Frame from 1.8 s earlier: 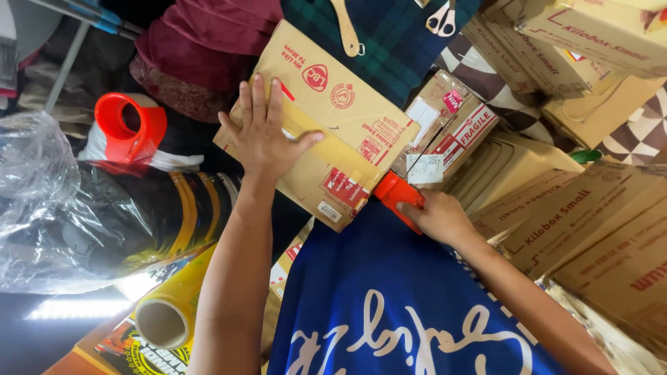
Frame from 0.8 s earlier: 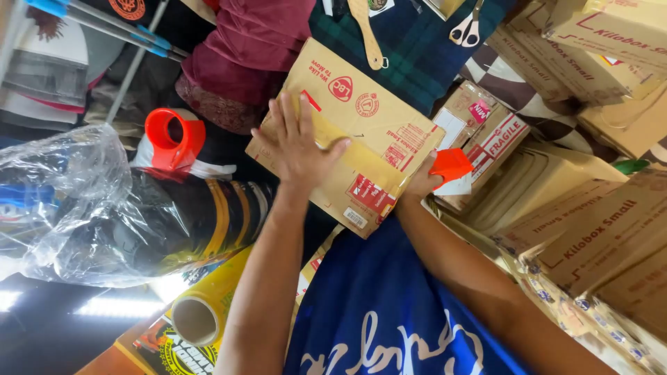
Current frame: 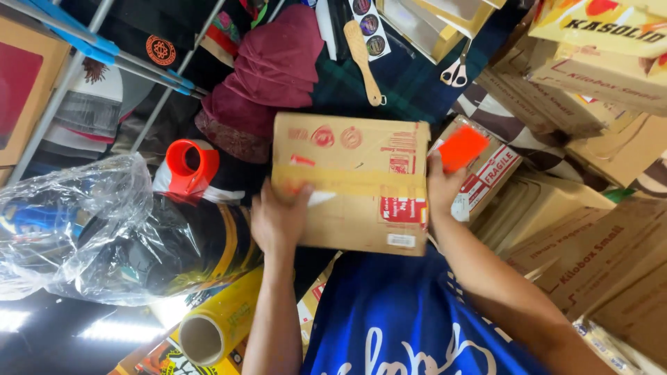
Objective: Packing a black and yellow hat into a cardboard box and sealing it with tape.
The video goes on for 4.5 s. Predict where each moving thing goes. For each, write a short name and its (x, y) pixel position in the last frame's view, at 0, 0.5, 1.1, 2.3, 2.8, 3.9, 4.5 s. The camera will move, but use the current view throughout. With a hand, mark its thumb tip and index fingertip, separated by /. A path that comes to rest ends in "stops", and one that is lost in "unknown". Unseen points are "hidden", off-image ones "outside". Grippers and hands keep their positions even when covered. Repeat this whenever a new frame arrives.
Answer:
brown LBC cardboard box: (351, 183) (336, 176) (329, 173) (346, 166) (344, 164) (342, 174) (344, 176)
orange tape dispenser with tan tape: (461, 148) (408, 99) (406, 144) (481, 206) (468, 202) (429, 88) (429, 88)
left hand: (311, 188)/(268, 177) (323, 229)/(274, 211) (367, 107)/(371, 110) (335, 86)/(331, 82) (339, 92)/(328, 75) (358, 120)/(351, 95) (340, 83)/(337, 99)
right hand: (433, 155)/(451, 155) (415, 121)/(415, 113) (415, 157)/(417, 150) (488, 212)/(513, 223) (462, 209)/(483, 212) (365, 144)/(378, 109) (435, 169)/(419, 142)

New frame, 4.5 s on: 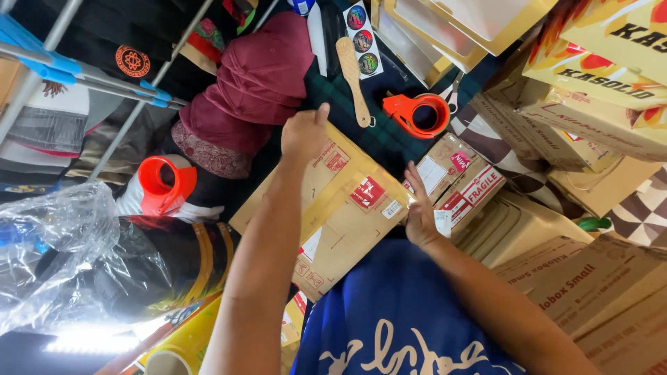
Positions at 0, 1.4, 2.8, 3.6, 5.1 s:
brown LBC cardboard box: (325, 208) (299, 234) (297, 221) (322, 216) (328, 211)
orange tape dispenser with tan tape: (419, 115) (419, 115) (390, 195) (447, 257) (463, 234)
left hand: (327, 108)/(323, 121) (295, 293)/(293, 290) (354, 157)/(355, 166) (333, 127)/(333, 127) (331, 125)/(328, 127)
right hand: (418, 208)/(405, 174) (228, 207)/(260, 188) (399, 215)/(394, 210) (452, 269)/(463, 280) (450, 248)/(471, 240)

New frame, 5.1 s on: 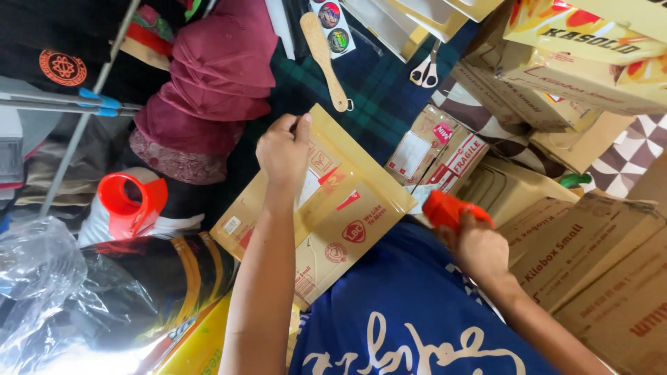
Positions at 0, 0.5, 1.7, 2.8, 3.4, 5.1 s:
brown LBC cardboard box: (315, 208) (313, 209) (298, 223) (276, 232) (277, 232) outside
orange tape dispenser with tan tape: (454, 213) (396, 93) (406, 99) stops
left hand: (306, 118)/(302, 119) (333, 151)/(332, 142) (314, 150)/(287, 115) (295, 268)/(267, 248) (252, 255)/(210, 249) outside
right hand: (443, 229)/(463, 218) (386, 122)/(396, 103) (396, 233)/(384, 192) (331, 263)/(308, 214) (318, 229)/(314, 170) (282, 374)/(269, 365)

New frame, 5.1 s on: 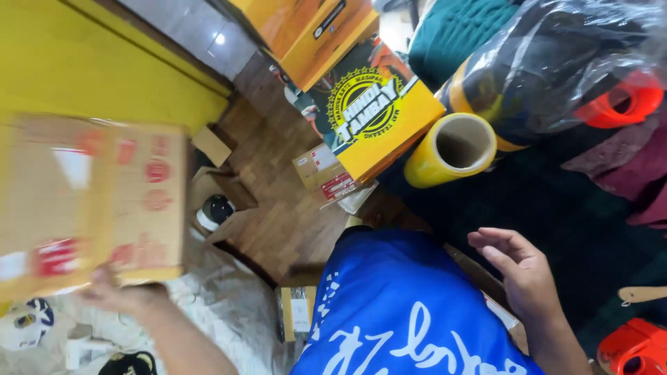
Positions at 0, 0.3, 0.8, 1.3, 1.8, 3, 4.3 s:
brown LBC cardboard box: (92, 203) (265, 217) (305, 170) (349, 203) stops
yellow Hindi Tambay hat box: (370, 109) (370, 109) (370, 109) (370, 109) (370, 109) (370, 109) (419, 177)
left hand: (112, 262)/(68, 265) (243, 228)/(221, 244) (281, 199)/(268, 199) (355, 236)/(354, 234) (439, 233)/(442, 228) (497, 345)/(505, 337) (406, 222)/(401, 211)
right hand: (487, 250)/(480, 231) (457, 249)/(456, 238) (449, 273)/(454, 267) (457, 353)/(453, 352) (429, 354)/(431, 346) (428, 351)/(422, 347) (483, 172)/(484, 159)

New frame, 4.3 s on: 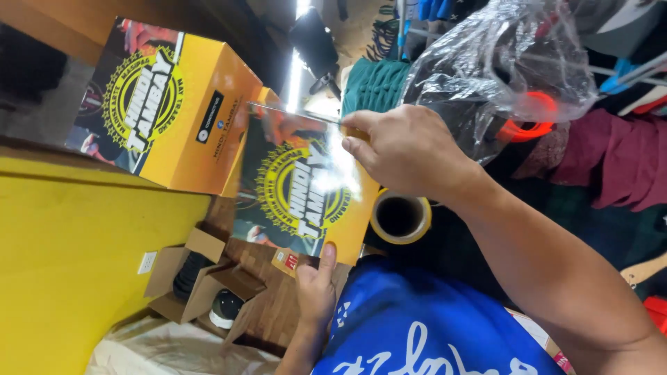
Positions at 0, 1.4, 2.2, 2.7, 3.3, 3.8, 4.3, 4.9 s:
yellow Hindi Tambay hat box: (307, 187) (504, 173) (590, 188) (651, 126) (572, 159) (538, 150) (541, 116) outside
black and yellow cap: hidden hidden hidden (552, 165) (544, 200) (500, 188) (553, 181) outside
left hand: (328, 247)/(324, 235) (433, 190)/(407, 197) (467, 266)/(436, 205) (517, 123)/(519, 46) (495, 169)/(511, 87) (428, 203)/(435, 162) (417, 197)/(423, 157) (485, 184)/(505, 167)
right hand: (346, 139)/(346, 125) (536, 224)/(521, 223) (583, 258)/(548, 256) (530, 208)/(566, 189) (515, 242)/(520, 224) (486, 213)/(501, 228) (512, 231)/(514, 217) (561, 262)/(579, 241)

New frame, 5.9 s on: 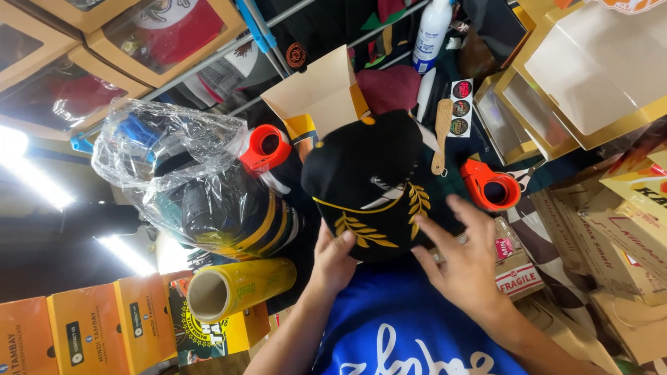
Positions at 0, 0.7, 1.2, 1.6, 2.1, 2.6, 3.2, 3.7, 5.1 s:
black and yellow cap: (367, 185) (446, 185) (429, 187) (435, 182) (466, 198) (467, 191) (412, 217) (353, 214) (366, 185)
left hand: (353, 236)/(350, 197) (370, 182)/(367, 181) (347, 166)/(346, 162) (435, 227)/(435, 208) (428, 271)/(421, 243) (378, 237)/(392, 207) (338, 200)/(371, 200) (304, 230)/(303, 207) (369, 215)/(353, 178)
right hand: (422, 241)/(421, 218) (460, 231)/(455, 210) (460, 241)/(457, 216) (458, 230)/(456, 205) (478, 229)/(461, 215) (473, 236)/(467, 205) (455, 273)/(473, 221) (414, 237)/(398, 202) (382, 168)/(393, 134)

